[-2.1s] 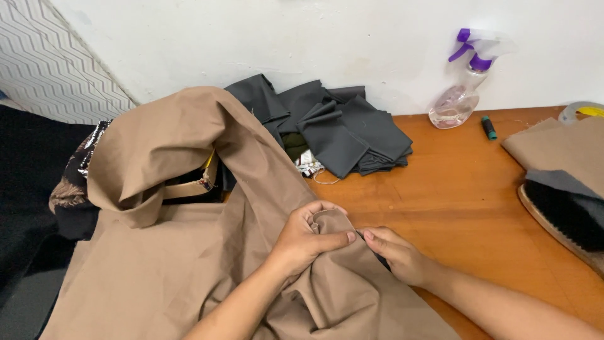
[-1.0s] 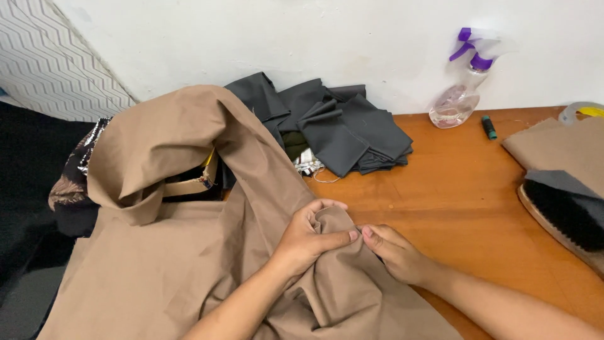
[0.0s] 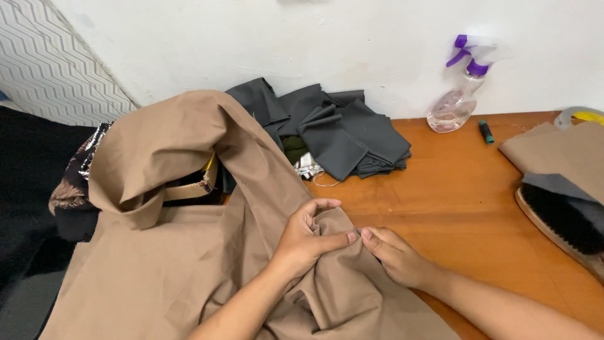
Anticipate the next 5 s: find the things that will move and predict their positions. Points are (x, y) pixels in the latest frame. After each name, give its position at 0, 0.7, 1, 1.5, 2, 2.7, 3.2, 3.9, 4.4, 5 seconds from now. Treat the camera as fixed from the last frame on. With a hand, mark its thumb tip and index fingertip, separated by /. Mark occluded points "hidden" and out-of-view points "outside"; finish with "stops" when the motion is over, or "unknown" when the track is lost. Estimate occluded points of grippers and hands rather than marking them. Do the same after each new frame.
right hand: (365, 230)/(364, 256) (366, 224)/(343, 243) (367, 224)/(347, 248) (367, 226)/(359, 256) (366, 226)/(352, 252) (366, 225)/(359, 252) (366, 225)/(362, 253) (367, 223)/(346, 248) (370, 224)/(345, 239) (369, 223)/(342, 239)

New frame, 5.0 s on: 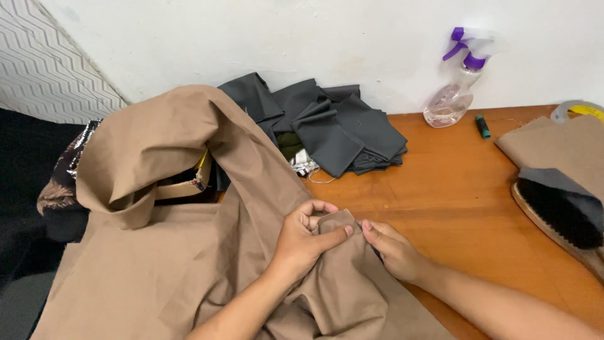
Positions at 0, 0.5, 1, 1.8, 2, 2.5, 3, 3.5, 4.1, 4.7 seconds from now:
right hand: (364, 220)/(337, 238) (362, 220)/(336, 241) (362, 221)/(353, 250) (363, 220)/(331, 232) (364, 219)/(333, 234) (363, 220)/(332, 233) (363, 220)/(331, 232) (363, 220)/(333, 237) (364, 220)/(341, 242) (363, 220)/(336, 240)

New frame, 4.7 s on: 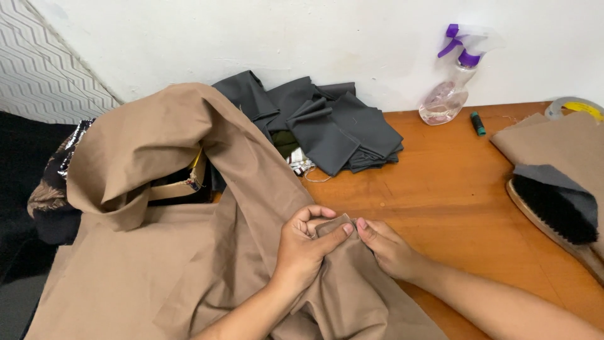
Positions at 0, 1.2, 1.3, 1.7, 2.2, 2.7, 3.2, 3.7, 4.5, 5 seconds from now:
right hand: (359, 219)/(332, 239) (360, 218)/(341, 243) (360, 217)/(335, 240) (360, 218)/(332, 233) (360, 216)/(333, 234) (361, 217)/(353, 246) (360, 218)/(369, 249) stops

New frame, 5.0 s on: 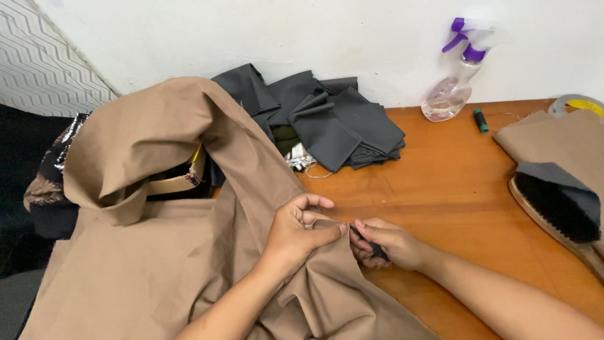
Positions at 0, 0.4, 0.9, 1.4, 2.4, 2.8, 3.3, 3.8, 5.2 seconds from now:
black thread snips: (374, 246) (373, 247) (370, 246) (373, 232) (376, 224) (379, 218) (374, 224) (371, 227) (371, 249)
left hand: (346, 231)/(335, 206) (346, 232)/(335, 206) (344, 232)/(334, 207) (337, 214)/(331, 202) (341, 225)/(336, 212) (340, 222)/(340, 215) (327, 206)/(328, 204) (323, 206)/(324, 204) (345, 235)/(322, 214)
right hand: (352, 220)/(369, 249) (352, 220)/(370, 249) (350, 220)/(368, 249) (368, 200)/(356, 234) (350, 231)/(352, 227) (359, 213)/(355, 220) (355, 224)/(353, 226) (347, 234)/(348, 227) (360, 229)/(340, 238)

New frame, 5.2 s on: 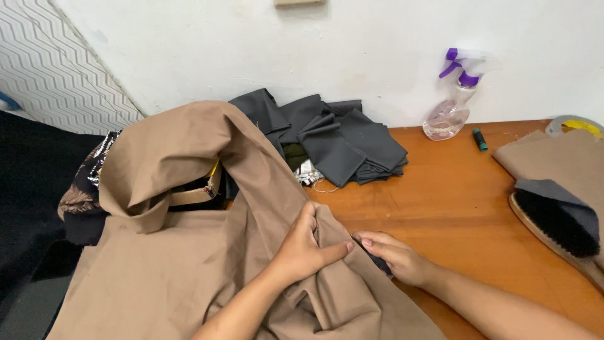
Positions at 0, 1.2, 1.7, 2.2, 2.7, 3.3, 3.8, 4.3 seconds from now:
black thread snips: (376, 258) (373, 258) (372, 257) (374, 257) (371, 258) (371, 257) (372, 253) (372, 246)
right hand: (364, 238)/(346, 248) (357, 237)/(338, 251) (359, 237)/(347, 254) (360, 238)/(341, 243) (359, 236)/(338, 247) (358, 236)/(343, 251) (362, 233)/(340, 237) (351, 253)/(351, 252)

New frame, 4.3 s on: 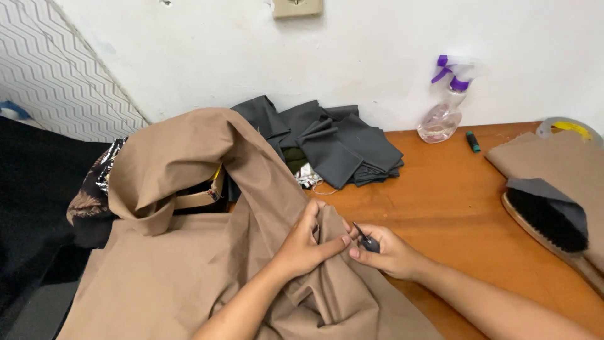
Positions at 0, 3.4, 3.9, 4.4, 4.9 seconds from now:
tan trouser fabric panel: (273, 218) (298, 182) (279, 222) (289, 268) (283, 272)
black thread snips: (370, 243) hidden outside outside outside
left hand: (350, 238)/(334, 222) (277, 18)/(283, 16) (380, 290)/(346, 230) outside/(320, 312) outside

